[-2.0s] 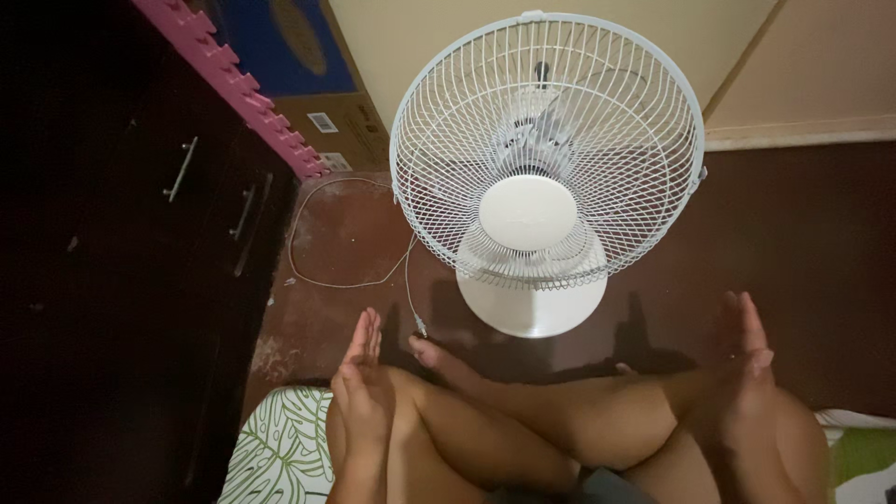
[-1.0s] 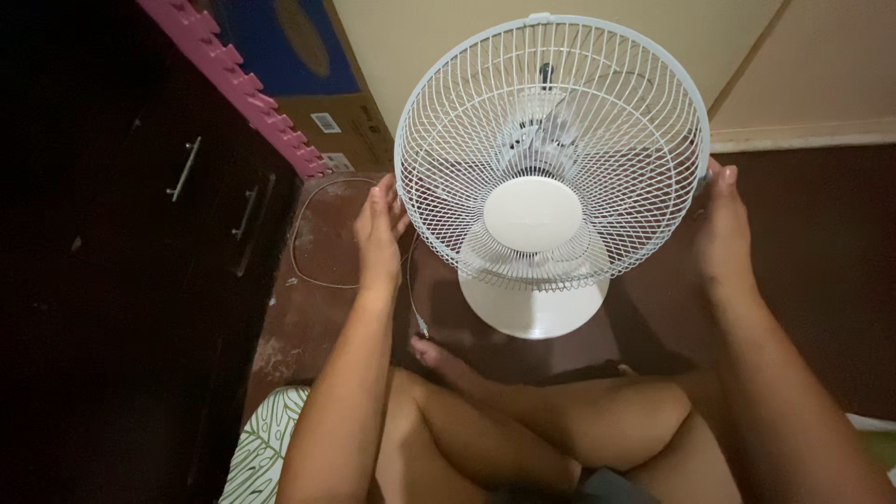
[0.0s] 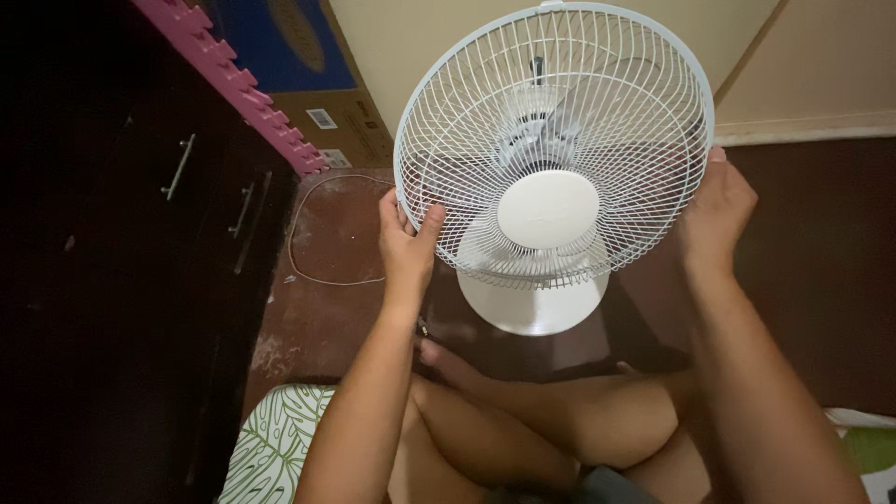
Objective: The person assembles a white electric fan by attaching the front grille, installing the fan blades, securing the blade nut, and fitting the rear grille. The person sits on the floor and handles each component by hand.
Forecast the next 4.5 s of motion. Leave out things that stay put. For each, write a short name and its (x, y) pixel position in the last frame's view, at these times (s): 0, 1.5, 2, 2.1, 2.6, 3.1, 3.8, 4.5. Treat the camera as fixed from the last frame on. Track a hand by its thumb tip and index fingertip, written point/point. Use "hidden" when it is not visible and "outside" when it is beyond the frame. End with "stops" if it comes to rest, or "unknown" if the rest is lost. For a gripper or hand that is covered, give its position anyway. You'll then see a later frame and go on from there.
left hand: (438, 206)/(411, 187) (401, 207)/(394, 173) (399, 210)/(393, 178) (399, 210)/(393, 178) (398, 210)/(395, 178) (399, 234)/(412, 227) (518, 268)/(547, 282) (521, 265)/(551, 277)
right hand: (718, 152)/(684, 171) (717, 153)/(686, 165) (719, 147)/(694, 147) (739, 128)/(722, 118) (539, 81)/outside (535, 89)/(556, 1) (542, 92)/(560, 3) (534, 88)/(556, 4)

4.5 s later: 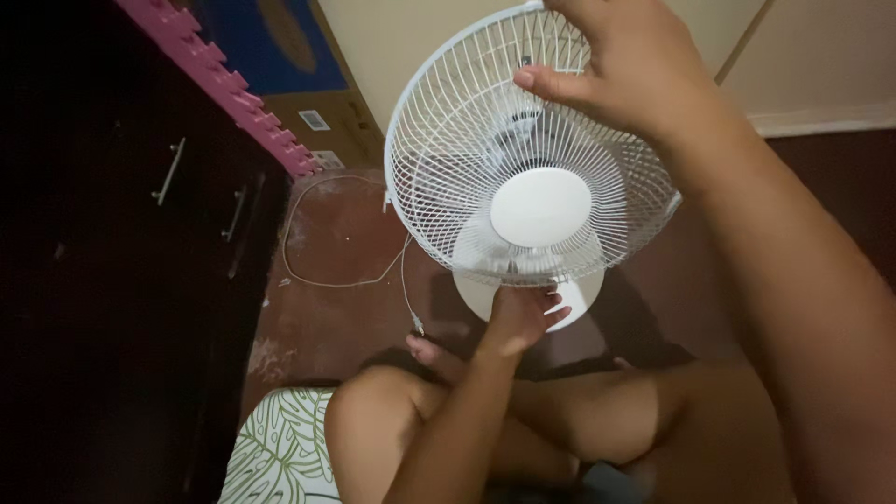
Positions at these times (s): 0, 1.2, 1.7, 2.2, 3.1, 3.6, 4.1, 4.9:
white front fan grille with round center cap: (542, 167) (540, 171) (541, 171) (547, 170) (547, 165) (546, 167) (557, 270) (578, 343)
left hand: (516, 263)/(545, 275) (530, 275)/(540, 284) (374, 224)/(393, 209) (431, 199)/(393, 167) (448, 198)/(396, 159) (446, 211)/(391, 169) (401, 305)/(374, 263) (471, 372)/(442, 324)
right hand: (522, 87)/(542, 2) (519, 95)/(539, 7) (528, 93)/(546, 5) (571, 102)/(624, 6) (646, 161)/(704, 110) (645, 170)/(711, 112) (718, 282)/(744, 224) (699, 346)/(709, 326)

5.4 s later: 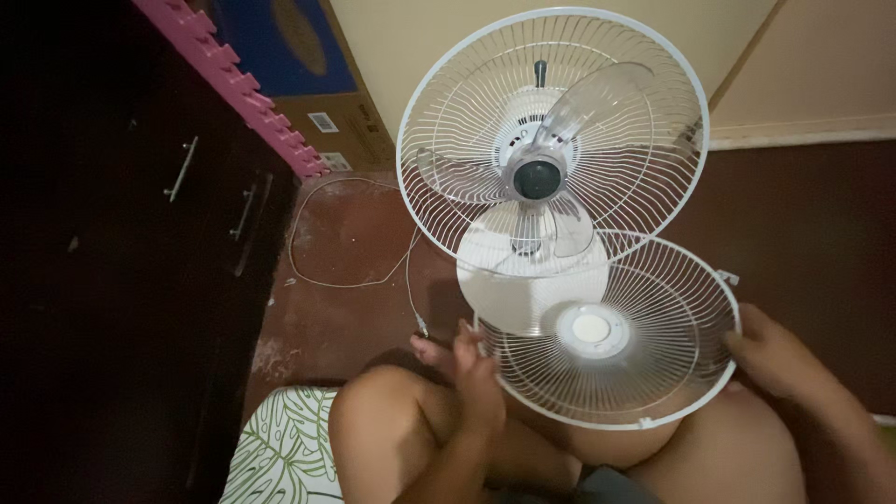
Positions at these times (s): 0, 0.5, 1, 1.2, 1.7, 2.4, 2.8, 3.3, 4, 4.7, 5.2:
white front fan grille with round center cap: (599, 329) (643, 293) (682, 278) (684, 279) (675, 285) (680, 275) stops
left hand: (494, 358)/(482, 327) (474, 325)/(475, 326) (487, 335)/(481, 347) (488, 330)/(485, 337) (487, 334)/(481, 347) (422, 264)/(420, 264) (429, 194)/(424, 189) (445, 188)/(442, 186) (454, 202)/(452, 207) stops
right hand: (722, 335)/(709, 317) (750, 314)/(735, 307) (762, 328)/(757, 326) (755, 330)/(750, 322) (748, 338)/(739, 343) (752, 322)/(782, 328) (721, 293)/(741, 296) (673, 250)/(697, 243) (529, 195)/(548, 171) (540, 207)/(540, 173) (519, 186)/(555, 173)

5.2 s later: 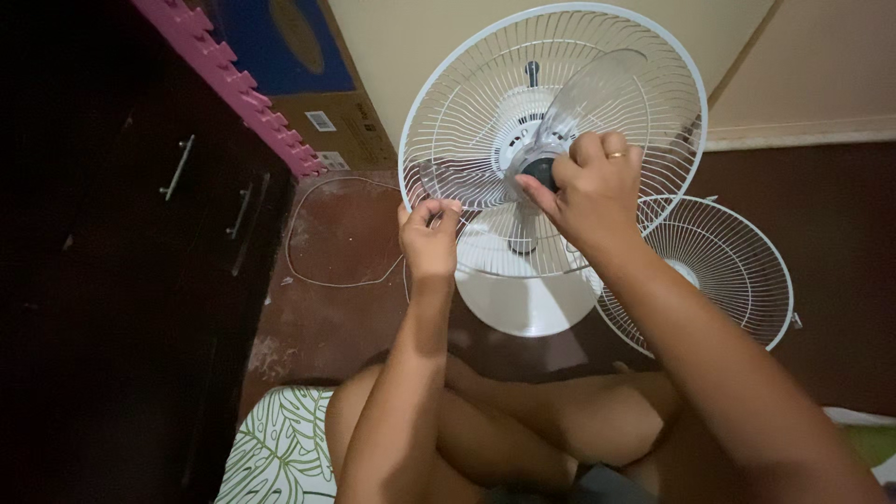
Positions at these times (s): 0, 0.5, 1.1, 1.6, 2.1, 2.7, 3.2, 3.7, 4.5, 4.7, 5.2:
black round blade nut: (540, 175) (540, 178) (539, 179) (539, 175) (541, 176) (539, 176) (539, 175) (540, 179) (531, 233) (515, 315) (541, 295)
right hand: (522, 189)/(558, 176) (533, 198)/(555, 174) (543, 215)/(539, 182) (522, 188)/(559, 175) (535, 201)/(554, 176) (541, 211)/(542, 176) (526, 191)/(561, 183) (540, 204)/(548, 172) (526, 251)/(559, 234) (523, 338)/(537, 317) (546, 302)/(546, 296)

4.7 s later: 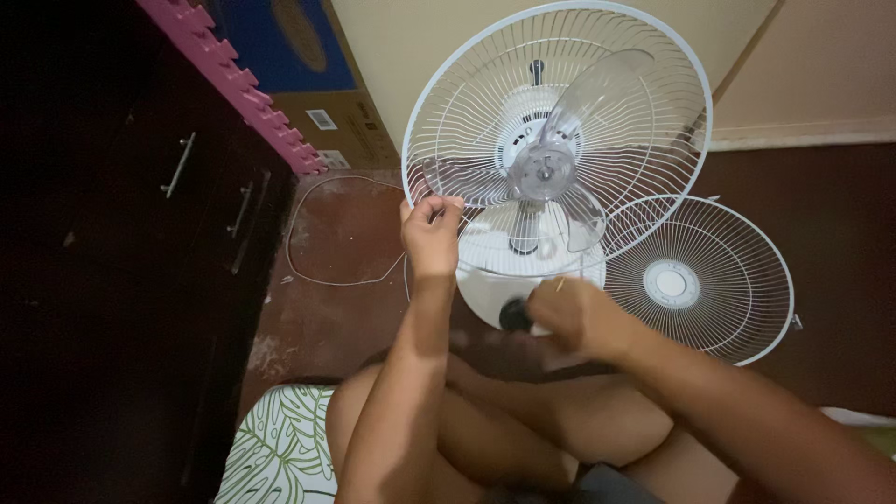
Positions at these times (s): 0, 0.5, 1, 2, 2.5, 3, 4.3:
black round blade nut: (517, 315) (543, 295) (546, 298) (554, 300) stops
left hand: (458, 202)/(458, 203) (457, 201)/(455, 205) (458, 202)/(458, 206) (456, 204)/(457, 205) (455, 205)/(453, 206) (455, 206)/(455, 209) (540, 188)/(539, 140)
right hand: (525, 338)/(539, 317) (548, 302)/(548, 296) (550, 304)/(556, 299) (551, 290)/(550, 284) (691, 186)/(715, 166) (645, 198)/(641, 195) (647, 198)/(639, 195)

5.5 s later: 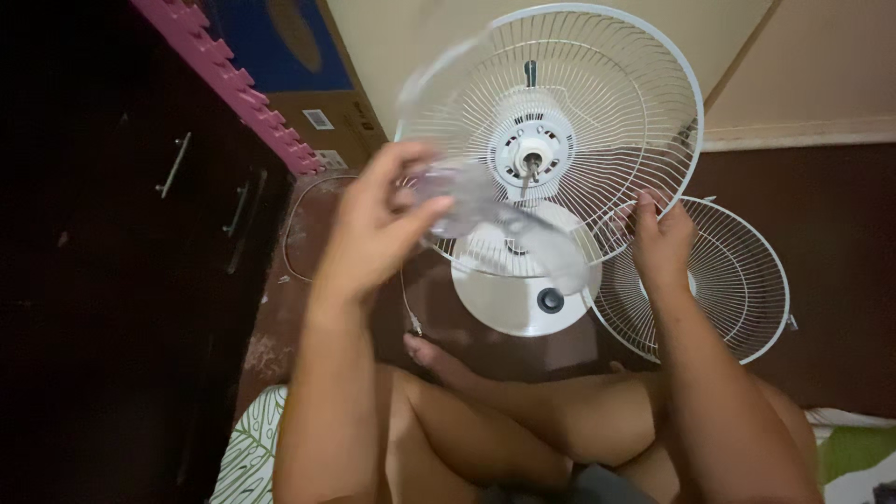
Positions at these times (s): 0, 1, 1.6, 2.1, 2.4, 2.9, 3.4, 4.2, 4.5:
clear plastic three-blade fan propeller: (455, 196) (382, 273) (418, 281) (423, 300) (426, 303) (432, 307) (436, 315) stops
left hand: (450, 206)/(435, 155) (377, 272)/(371, 266) (418, 280)/(406, 278) (419, 289)/(413, 290) (419, 294)/(414, 296) (422, 293)/(419, 298) (412, 262)/(403, 258) (450, 240)/(441, 214) (450, 239)/(442, 212)
right hand: (644, 196)/(637, 193) (645, 198)/(636, 196) (649, 200)/(640, 197) (645, 199)/(637, 197) (646, 199)/(638, 196) (646, 200)/(638, 198) (645, 197)/(637, 193) (661, 199)/(697, 177) (569, 203)/(567, 167)

